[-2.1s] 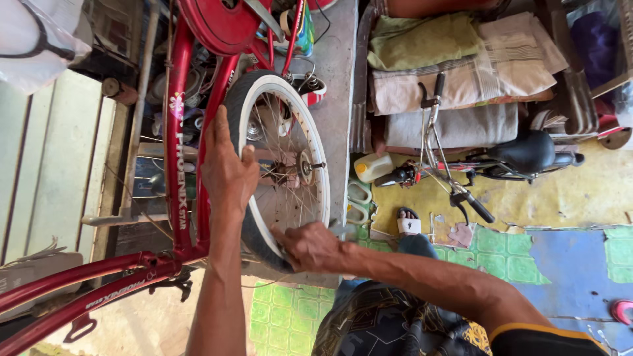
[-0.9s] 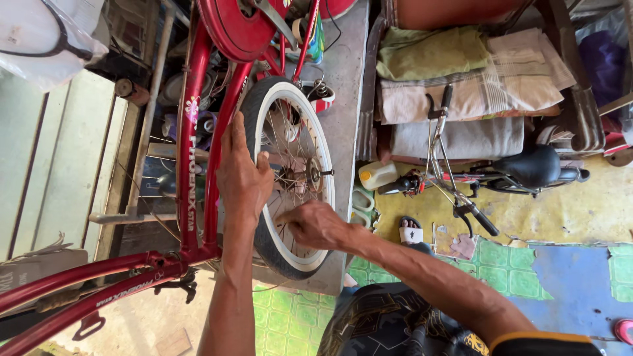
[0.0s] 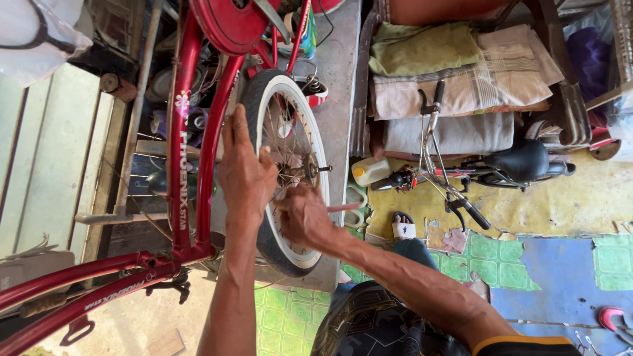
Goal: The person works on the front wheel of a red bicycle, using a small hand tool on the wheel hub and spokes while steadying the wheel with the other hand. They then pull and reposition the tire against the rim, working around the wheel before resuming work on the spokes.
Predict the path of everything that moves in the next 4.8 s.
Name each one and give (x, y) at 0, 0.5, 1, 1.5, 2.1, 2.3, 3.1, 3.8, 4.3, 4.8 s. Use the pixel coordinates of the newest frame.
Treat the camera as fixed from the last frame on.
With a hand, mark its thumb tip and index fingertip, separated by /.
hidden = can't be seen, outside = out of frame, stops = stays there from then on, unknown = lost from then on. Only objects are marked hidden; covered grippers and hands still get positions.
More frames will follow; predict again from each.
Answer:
small thin hand tool: (287, 208) (275, 211) (270, 199) (273, 213) (273, 206) (274, 192) (274, 211) (275, 203) (276, 197) (272, 192)
left hand: (265, 151)/(234, 104) (265, 149)/(237, 102) (260, 149)/(233, 102) (260, 148)/(233, 100) (260, 142)/(232, 95) (261, 143)/(233, 96) (258, 149)/(232, 103) (261, 141)/(237, 95) (262, 138)/(235, 91) (257, 141)/(233, 95)
right hand: (292, 212)/(280, 210) (289, 212)/(286, 217) (284, 207)/(265, 202) (278, 210)/(269, 211) (279, 205)/(269, 205) (279, 200)/(270, 195) (280, 205)/(269, 206) (277, 203)/(270, 201) (282, 199)/(271, 196) (280, 203)/(273, 200)

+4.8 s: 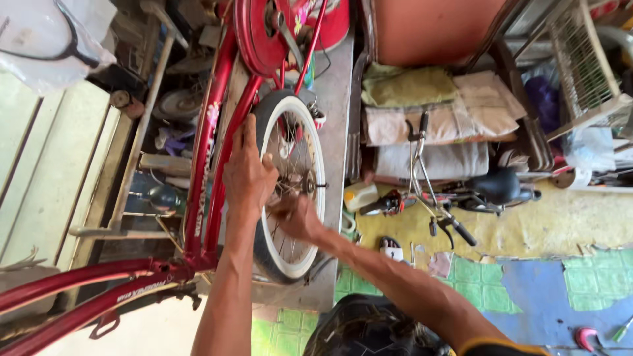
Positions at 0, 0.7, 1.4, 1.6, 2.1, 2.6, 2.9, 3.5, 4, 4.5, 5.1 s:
small thin hand tool: (272, 209) (276, 206) (275, 206) (306, 197) (328, 214) (320, 223) (307, 223) (325, 224) (335, 234) (336, 235) (344, 226)
left hand: (266, 156)/(248, 112) (269, 157)/(248, 111) (269, 158)/(246, 113) (270, 160)/(247, 114) (264, 152)/(244, 108) (266, 152)/(246, 108) (266, 152)/(246, 108) (264, 151)/(244, 107) (263, 151)/(244, 107) (264, 148)/(245, 105) (276, 168)/(260, 120)
right hand: (280, 220)/(273, 216) (280, 217)/(271, 213) (287, 214)/(273, 208) (312, 205)/(304, 197) (337, 215)/(333, 207) (326, 224)/(318, 221) (310, 226)/(301, 222) (329, 225)/(323, 220) (337, 236)/(331, 232) (338, 236)/(333, 231) (346, 228)/(341, 224)

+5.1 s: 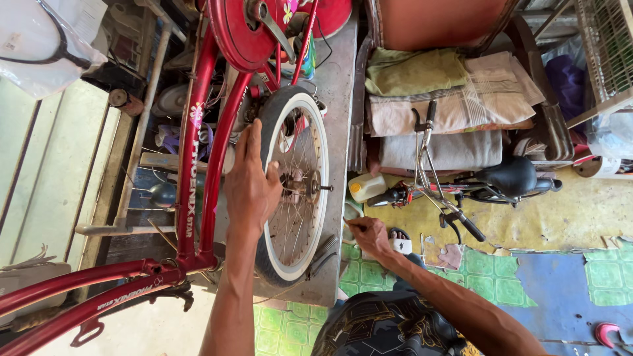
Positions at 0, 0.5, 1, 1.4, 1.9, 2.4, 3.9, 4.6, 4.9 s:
bicycle wheel with white rim and black tire: (289, 186) (289, 197) (293, 202) (295, 208) (293, 211) (299, 207) (299, 193) stops
small thin hand tool: (347, 221) (362, 207) (356, 208) (354, 207) (342, 206) (346, 208) (296, 197) (297, 198) (321, 194)
left hand: (271, 166)/(251, 118) (271, 192)/(250, 149) (275, 213)/(256, 170) (274, 228)/(255, 189) (270, 238)/(248, 204) (279, 233)/(259, 195) (294, 180)/(269, 137) stops
right hand: (349, 223)/(344, 218) (362, 210)/(360, 204) (357, 211)/(356, 206) (356, 209)/(353, 206) (346, 210)/(342, 206) (348, 211)/(345, 208) (300, 199)/(287, 197) (309, 203)/(288, 205) (334, 196)/(322, 191)

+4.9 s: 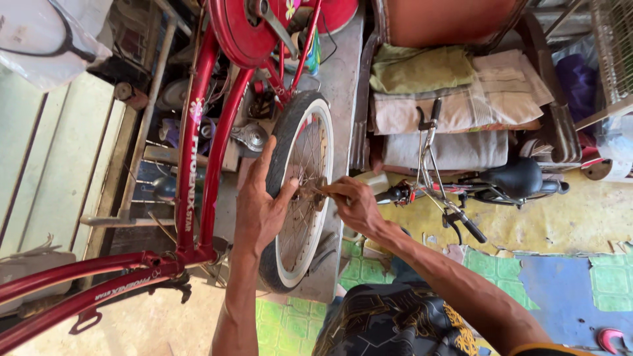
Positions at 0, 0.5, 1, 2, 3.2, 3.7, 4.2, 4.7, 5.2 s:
bicycle wheel with white rim and black tire: (297, 191) (313, 192) (345, 191) (337, 201) (326, 200) (318, 200) stops
small thin hand tool: (321, 191) (388, 117) hidden hidden hidden hidden hidden hidden hidden
left hand: (294, 181)/(270, 134) (317, 197)/(316, 144) (327, 199)/(362, 162) (354, 155)/(344, 127) (347, 147)/(338, 136) (353, 151)/(343, 140) stops
right hand: (334, 193)/(322, 189) (403, 127)/(395, 114) (422, 157)/(401, 158) (365, 187)/(356, 176) (364, 156)/(367, 153) (381, 150)/(383, 153) (388, 149)/(382, 142) (369, 170)/(362, 167) (374, 163)/(372, 152)

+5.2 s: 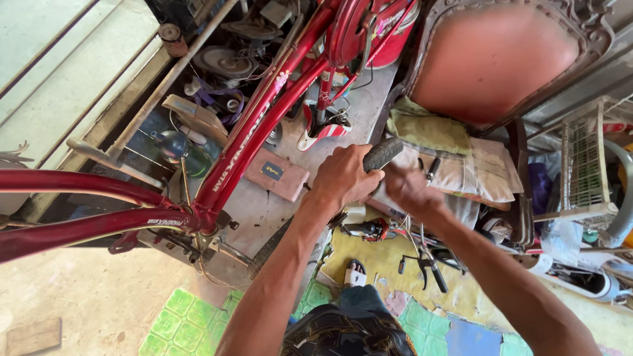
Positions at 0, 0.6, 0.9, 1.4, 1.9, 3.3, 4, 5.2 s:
left hand: (379, 175)/(369, 163) (380, 174)/(368, 165) (375, 172)/(367, 158) (374, 173)/(363, 163) (371, 174)/(359, 163) (350, 165)/(348, 147) (358, 169)/(352, 154) (360, 172)/(353, 160)
right hand: (375, 192)/(376, 182) (370, 200)/(373, 190) (366, 201)/(369, 186) (364, 199)/(364, 198) (360, 198)/(362, 191) (362, 192)/(344, 172) (360, 192)/(360, 186) (360, 198)/(363, 177)

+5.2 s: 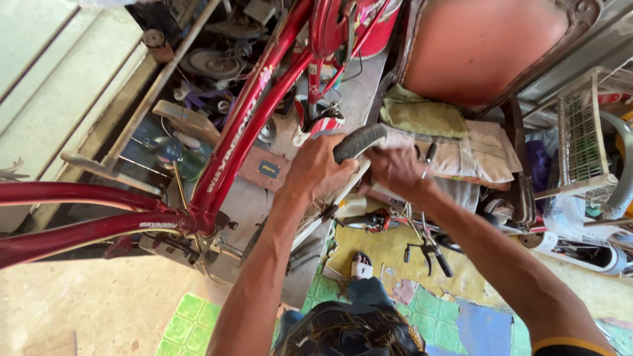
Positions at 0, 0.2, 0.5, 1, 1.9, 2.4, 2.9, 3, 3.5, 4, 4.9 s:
bicycle wheel with white rim and black tire: (316, 200) (317, 198) (318, 199) (317, 198) (315, 201) (318, 200) (330, 207) (340, 209) (372, 219) (385, 226) (373, 221)
left hand: (354, 162)/(346, 151) (354, 162)/(344, 151) (356, 163)/(344, 151) (351, 160)/(343, 147) (350, 163)/(341, 146) (356, 163)/(348, 149) (371, 151)/(344, 128) (386, 151)/(359, 129) (361, 169)/(360, 167) (389, 189)/(385, 179) (368, 180)/(369, 182)
right hand: (358, 189)/(360, 168) (360, 192)/(357, 176) (360, 182)/(361, 174) (359, 187)/(360, 168) (359, 178)/(356, 177) (362, 192)/(364, 185) (360, 194)/(365, 181) (367, 192)/(363, 184) (427, 201)/(418, 208) (458, 222)/(446, 223) (426, 219)/(413, 214)

